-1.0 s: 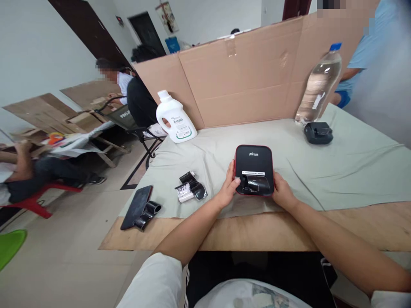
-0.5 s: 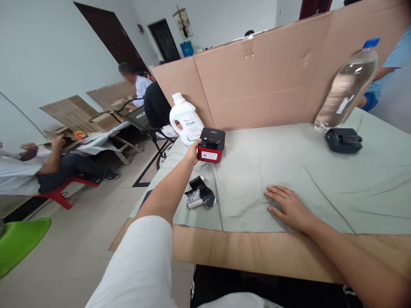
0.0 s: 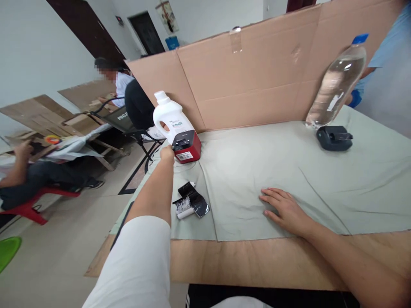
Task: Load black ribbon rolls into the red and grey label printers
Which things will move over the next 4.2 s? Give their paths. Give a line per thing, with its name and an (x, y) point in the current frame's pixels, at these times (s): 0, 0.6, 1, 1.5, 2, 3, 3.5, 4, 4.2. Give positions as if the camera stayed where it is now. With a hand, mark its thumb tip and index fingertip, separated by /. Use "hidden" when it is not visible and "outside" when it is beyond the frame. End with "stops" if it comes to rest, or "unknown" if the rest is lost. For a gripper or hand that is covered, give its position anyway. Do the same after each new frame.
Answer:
small grey label printer: (334, 138) (334, 138) (334, 138) (332, 137) (257, 174) (263, 190) stops
right hand: (265, 210)/(260, 198) (273, 203)/(278, 186) (293, 173)/(297, 162) (318, 142)/(338, 137) (256, 191)/(260, 170) (263, 193)/(271, 169) (268, 194)/(269, 169) (275, 180)/(271, 173) (272, 182)/(268, 170)

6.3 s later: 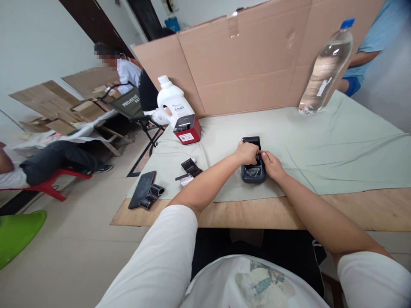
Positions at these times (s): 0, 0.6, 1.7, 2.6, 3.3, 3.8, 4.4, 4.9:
black ribbon roll with crinkled glossy tail: (254, 163) (204, 200) (171, 193) stops
white roll with short black strip: (186, 181) (186, 181) (186, 181) (217, 182) (252, 158) (254, 156) (255, 158) (254, 161)
left hand: (254, 162)/(256, 156) (206, 198)/(213, 191) (180, 170)/(194, 158) (216, 177)/(217, 177) (244, 155)/(252, 153) (249, 153)/(253, 151) (250, 160)/(255, 158) (254, 169)/(255, 166)

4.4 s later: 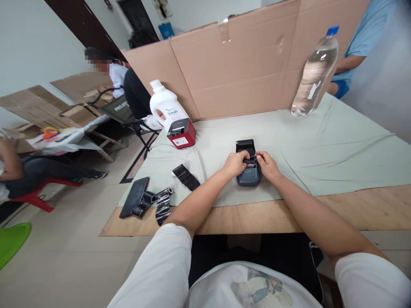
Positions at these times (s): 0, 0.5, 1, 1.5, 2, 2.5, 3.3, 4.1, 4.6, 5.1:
red and black label printer: (181, 133) (181, 133) (181, 133) (181, 133) (181, 133) (181, 133) (181, 133) (184, 133) (212, 138) (238, 157)
small grey label printer: (248, 169) (248, 169) (247, 169) (246, 171) (246, 172) (236, 164) (309, 121) (310, 125) stops
left hand: (244, 164)/(249, 161) (248, 173)/(250, 170) (252, 178)/(248, 177) (237, 162)/(233, 154) (242, 168)/(239, 156) (235, 161)/(227, 157) (239, 167)/(237, 166) (193, 131)/(178, 125) (217, 138)/(206, 132) (243, 171)/(232, 159)
right hand: (256, 155)/(253, 153) (257, 154)/(255, 152) (260, 152)/(252, 150) (249, 163)/(250, 154) (247, 166)/(248, 156) (235, 182)/(246, 153) (299, 131)/(323, 118) (303, 146)/(320, 139) (303, 147)/(318, 140) (297, 150)/(307, 145)

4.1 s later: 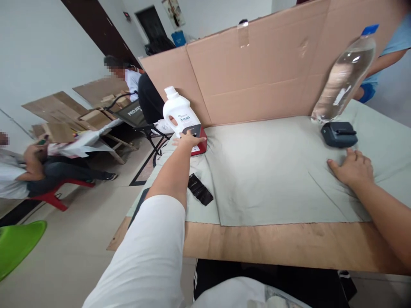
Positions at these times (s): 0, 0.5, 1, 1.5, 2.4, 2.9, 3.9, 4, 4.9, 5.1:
red and black label printer: (196, 140) (228, 147) (259, 171) (258, 175) (263, 176) stops
glossy black ribbon roll: hidden hidden hidden hidden hidden (265, 179) (267, 171) (264, 179) (170, 197) (170, 197)
left hand: (205, 138)/(191, 132) (233, 147)/(221, 140) (265, 188)/(251, 173) (236, 165)/(242, 158) (247, 181)/(249, 154) (249, 180)/(251, 159) (266, 171)/(271, 163) (260, 173)/(265, 163) (187, 181)/(188, 171) (195, 184)/(200, 173)
right hand: (330, 158)/(349, 150) (329, 159)/(346, 151) (323, 162)/(333, 157) (273, 187)/(275, 169) (264, 200)/(264, 188) (280, 194)/(275, 179) (292, 177)/(283, 171) stops

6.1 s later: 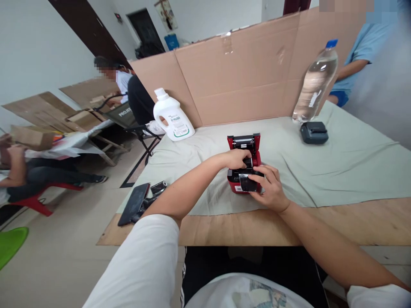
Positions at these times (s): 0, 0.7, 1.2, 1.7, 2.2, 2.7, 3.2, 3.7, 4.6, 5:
red and black label printer: (245, 166) (245, 165) (246, 168) (245, 168) (246, 170) (235, 163) (184, 138) (182, 140) stops
small grey label printer: (314, 133) (314, 133) (314, 133) (314, 133) (314, 133) (314, 133) (314, 133) (314, 133) (312, 130) (269, 142)
left hand: (245, 167)/(251, 160) (237, 141)/(238, 134) (235, 176)/(240, 166) (235, 174)/(239, 166) (225, 168)/(234, 163) (218, 159)/(224, 157) (173, 134)/(179, 133) unknown
right hand: (252, 186)/(248, 177) (253, 186)/(246, 182) (249, 187)/(248, 173) (245, 187)/(251, 166) (264, 169)/(260, 164) (255, 177)/(253, 167) (252, 181)/(250, 173) (250, 185)/(247, 176) (301, 136)/(317, 128) (268, 149)/(276, 136)

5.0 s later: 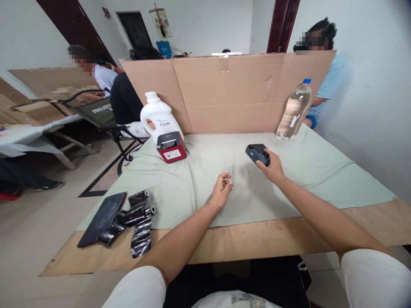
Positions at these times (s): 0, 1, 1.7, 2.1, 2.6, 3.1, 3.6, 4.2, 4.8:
small grey label printer: (258, 155) (237, 189) (238, 189) (238, 189) (238, 189) (238, 191) stops
left hand: (233, 180)/(230, 174) (229, 187)/(227, 168) (226, 190)/(229, 170) (226, 191)/(230, 171) (227, 191)/(230, 173) (227, 188)/(231, 176) (223, 184)/(227, 179) (235, 188)/(236, 177) (236, 182)/(238, 180)
right hand: (258, 162)/(264, 150) (241, 184)/(243, 174) (242, 183)/(242, 174) (243, 187)/(243, 171) (248, 179)/(246, 170) (246, 180)/(244, 170) (241, 189)/(239, 178) (243, 187)/(240, 180) (244, 186)/(241, 178)

